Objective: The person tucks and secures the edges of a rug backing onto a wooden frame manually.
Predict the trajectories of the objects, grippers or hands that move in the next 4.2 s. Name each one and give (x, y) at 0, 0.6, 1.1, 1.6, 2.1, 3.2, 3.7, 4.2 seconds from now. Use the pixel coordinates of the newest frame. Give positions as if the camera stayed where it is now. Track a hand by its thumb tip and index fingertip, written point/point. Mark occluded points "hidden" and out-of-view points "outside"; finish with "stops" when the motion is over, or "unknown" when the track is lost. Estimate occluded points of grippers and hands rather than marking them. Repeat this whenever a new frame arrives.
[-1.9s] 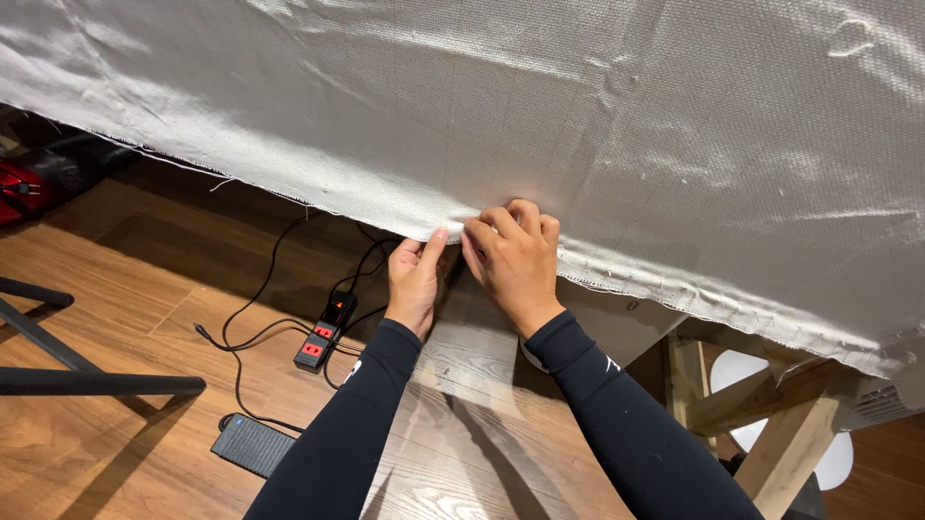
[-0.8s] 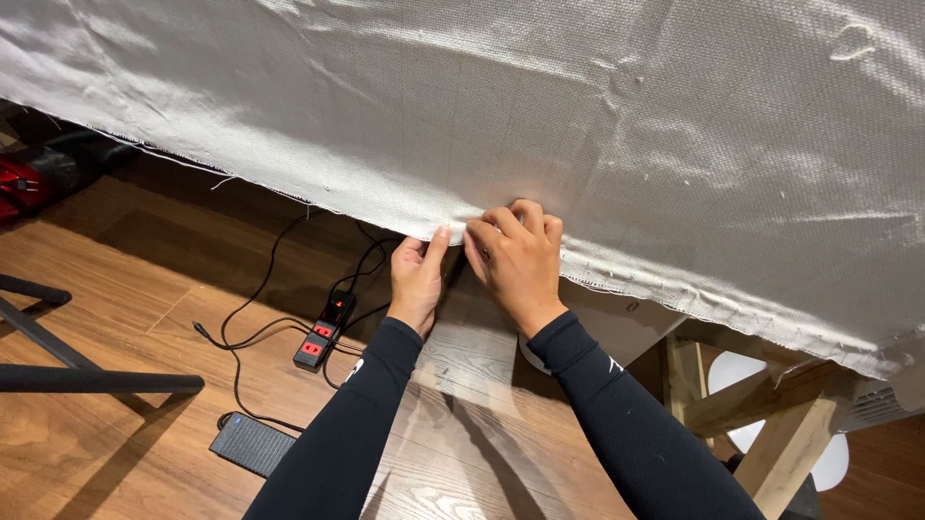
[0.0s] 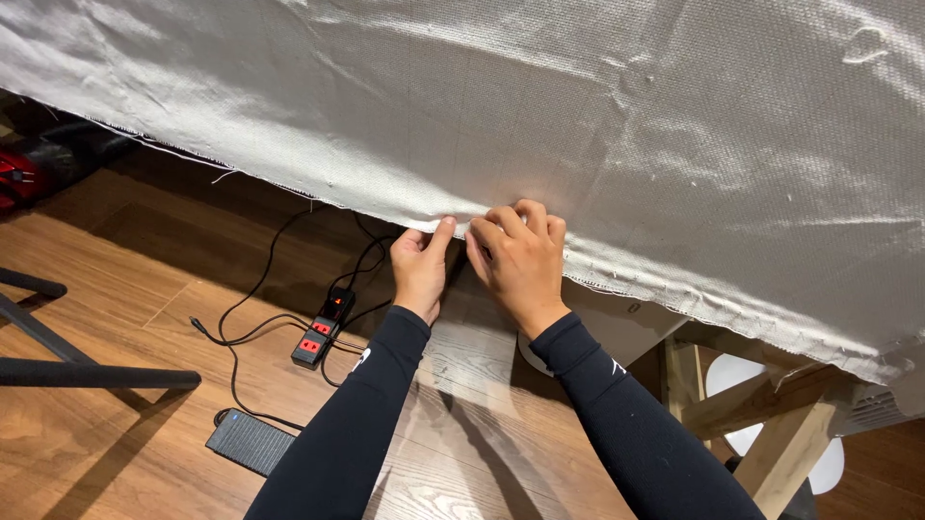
white woven rug backing cloth: (523, 121) (511, 117) (509, 119) (508, 119) (506, 117) (498, 118) (495, 117) (485, 116)
left hand: (448, 220)/(453, 222) (426, 221)/(434, 231) (429, 221)/(438, 236) (431, 216)/(433, 241) (427, 217)/(427, 236) (418, 215)/(430, 221) (420, 209)/(425, 211) (408, 215)/(415, 207)
right hand: (469, 235)/(476, 225) (447, 234)/(448, 217) (446, 232)/(450, 213) (445, 233)/(450, 213) (445, 232)/(450, 219) (432, 224)/(435, 213) (432, 223)/(435, 211) (424, 227)/(426, 209)

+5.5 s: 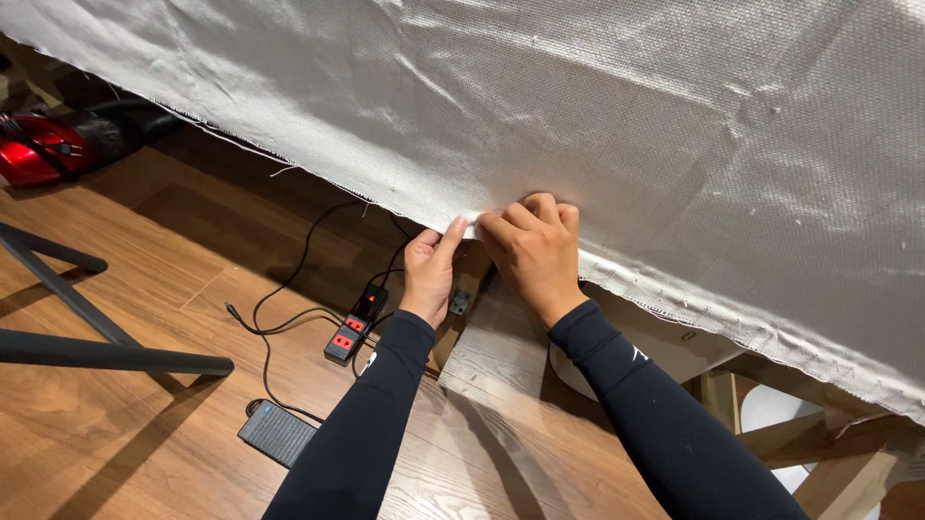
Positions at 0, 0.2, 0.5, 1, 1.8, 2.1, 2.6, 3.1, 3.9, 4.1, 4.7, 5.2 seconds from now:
white woven rug backing cloth: (543, 123) (544, 123) (541, 124) (539, 122) (534, 111) (525, 106) (515, 105) (516, 107) (504, 102) (499, 100) stops
left hand: (460, 222)/(461, 242) (459, 221)/(466, 233) (452, 217)/(460, 218) (453, 212)/(459, 212) (443, 208)/(452, 217) (446, 205)/(447, 205) (423, 204)/(436, 201) (424, 202)/(440, 200) (410, 197)/(426, 197) (411, 198)/(427, 191) (415, 200)/(428, 194) (418, 197)/(430, 196)
right hand: (482, 229)/(484, 221) (479, 226)/(484, 220) (472, 230)/(472, 214) (469, 224)/(471, 215) (457, 221)/(461, 211) (454, 223)/(459, 205) (441, 220)/(440, 205) (438, 215)/(439, 203) (419, 212)/(418, 191) (418, 208)/(420, 193) (419, 201)/(421, 189) (418, 197)/(422, 188)

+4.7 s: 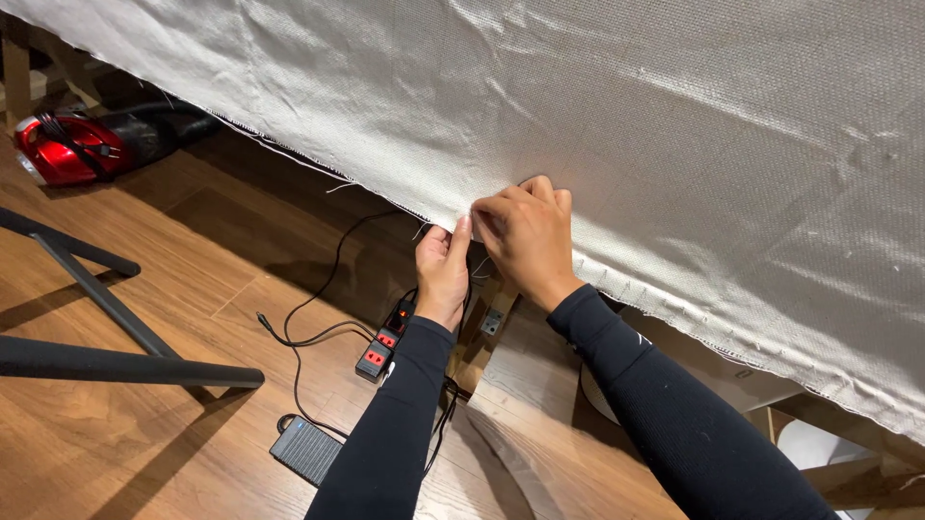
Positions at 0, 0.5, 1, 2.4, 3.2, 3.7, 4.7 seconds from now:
white woven rug backing cloth: (552, 123) (552, 124) (543, 119) (529, 116) (517, 114) (513, 107) (509, 104)
left hand: (464, 218)/(475, 212) (465, 214)/(475, 213) (459, 209)/(467, 205) (432, 206)/(443, 200) (434, 201)/(438, 196) (419, 192)/(426, 184) (404, 187)/(415, 191)
right hand: (472, 220)/(475, 208) (472, 216)/(476, 207) (470, 205)/(475, 198) (444, 192)/(466, 193) (428, 188)/(456, 189) (421, 182)/(445, 181) (410, 176)/(437, 181)

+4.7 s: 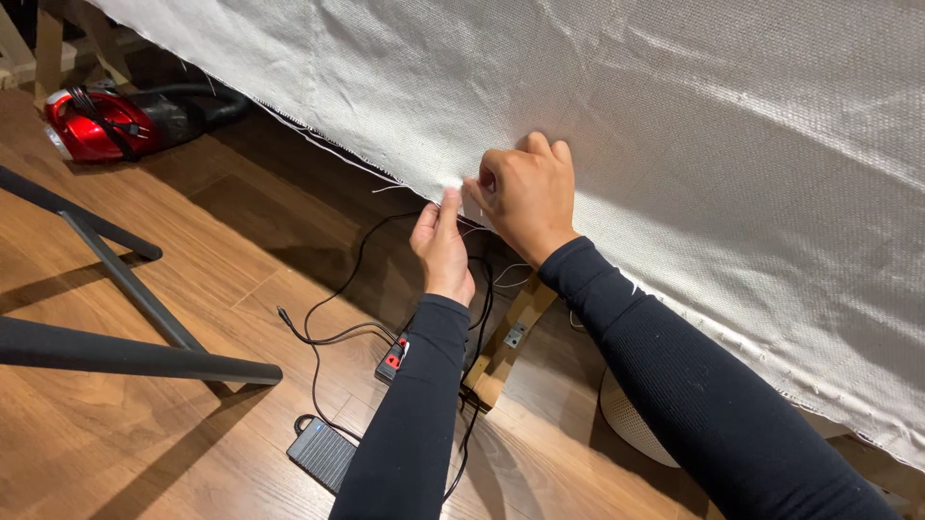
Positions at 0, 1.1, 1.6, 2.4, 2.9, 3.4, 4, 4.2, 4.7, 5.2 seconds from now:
white woven rug backing cloth: (569, 116) (559, 117) (551, 118) (526, 78) (524, 68) (521, 44) (493, 37) (481, 36) (486, 33) (472, 41)
left hand: (448, 191)/(458, 196) (443, 192)/(454, 198) (444, 189)/(455, 187) (435, 193)/(439, 197) (430, 198)/(425, 217) (431, 191)/(441, 193) (421, 182)/(433, 187) (423, 176)/(432, 177) (419, 182)/(429, 186) (413, 182)/(423, 185)
right hand: (462, 182)/(490, 189) (449, 179)/(482, 182) (447, 177)/(481, 181) (452, 168)/(459, 164) (447, 162)/(457, 162) (443, 168)/(452, 164) (426, 161)/(440, 160) (426, 156)/(443, 159) (414, 154)/(425, 153) (413, 158)/(423, 156)

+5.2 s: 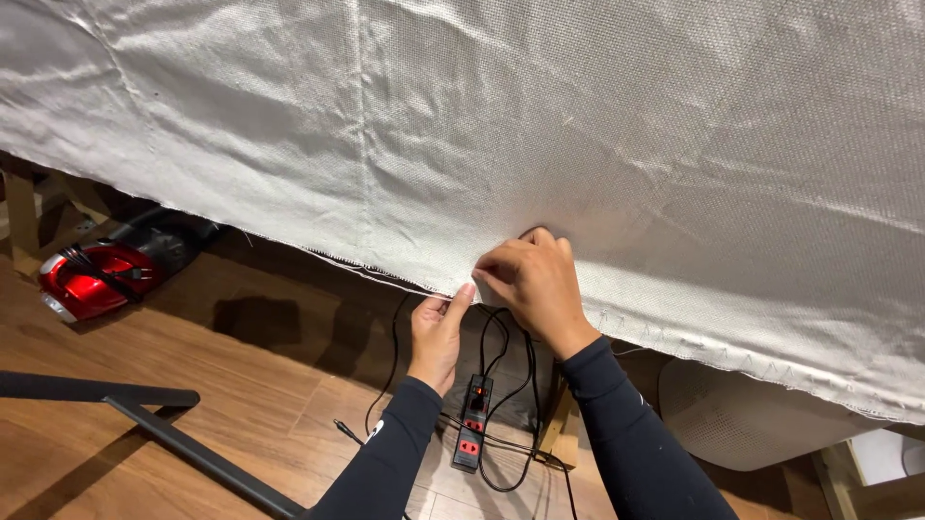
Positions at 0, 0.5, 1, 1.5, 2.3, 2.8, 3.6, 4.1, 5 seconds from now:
white woven rug backing cloth: (503, 152) (499, 150) (492, 153) (489, 152) (475, 154) (467, 152) (459, 147) (449, 141) (449, 140)
left hand: (467, 289)/(475, 287) (468, 281)/(472, 279) (445, 277)/(453, 283) (449, 269)/(451, 267) (433, 264)/(441, 262) (420, 266)/(426, 272) (422, 257)/(429, 272) (400, 255)/(409, 264) (407, 258)/(419, 255)
right hand: (474, 275)/(482, 270) (475, 275)/(482, 268) (462, 270)/(472, 265) (457, 261)/(470, 260) (437, 257)/(450, 255) (432, 251)/(443, 247) (425, 252)/(439, 249) (409, 248)/(418, 242) (410, 248)/(422, 241)

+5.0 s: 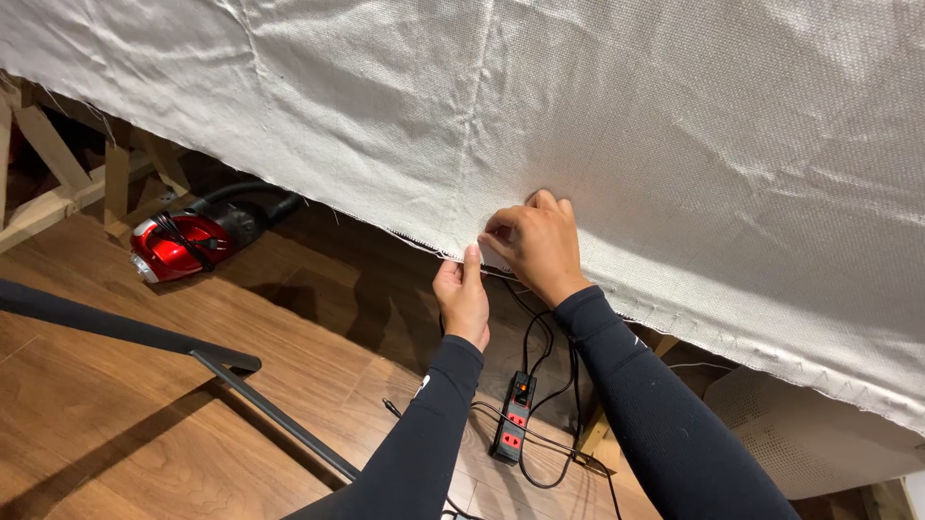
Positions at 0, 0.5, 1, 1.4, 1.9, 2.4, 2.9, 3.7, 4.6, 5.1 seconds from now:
left hand: (472, 248)/(483, 246) (472, 245)/(483, 250) (452, 242)/(462, 250) (452, 239)/(467, 243) (455, 239)/(467, 256) (457, 242)/(468, 235) (456, 240)/(467, 234) (458, 239)/(468, 241) (440, 236)/(453, 232) (443, 236)/(447, 236)
right hand: (480, 237)/(491, 231) (480, 237)/(492, 231) (470, 230)/(478, 226) (466, 232)/(474, 227) (465, 232)/(473, 227) (465, 231)/(473, 226) (465, 232)/(474, 226) (464, 231)/(474, 226) (451, 227)/(462, 222) (444, 225)/(461, 222)

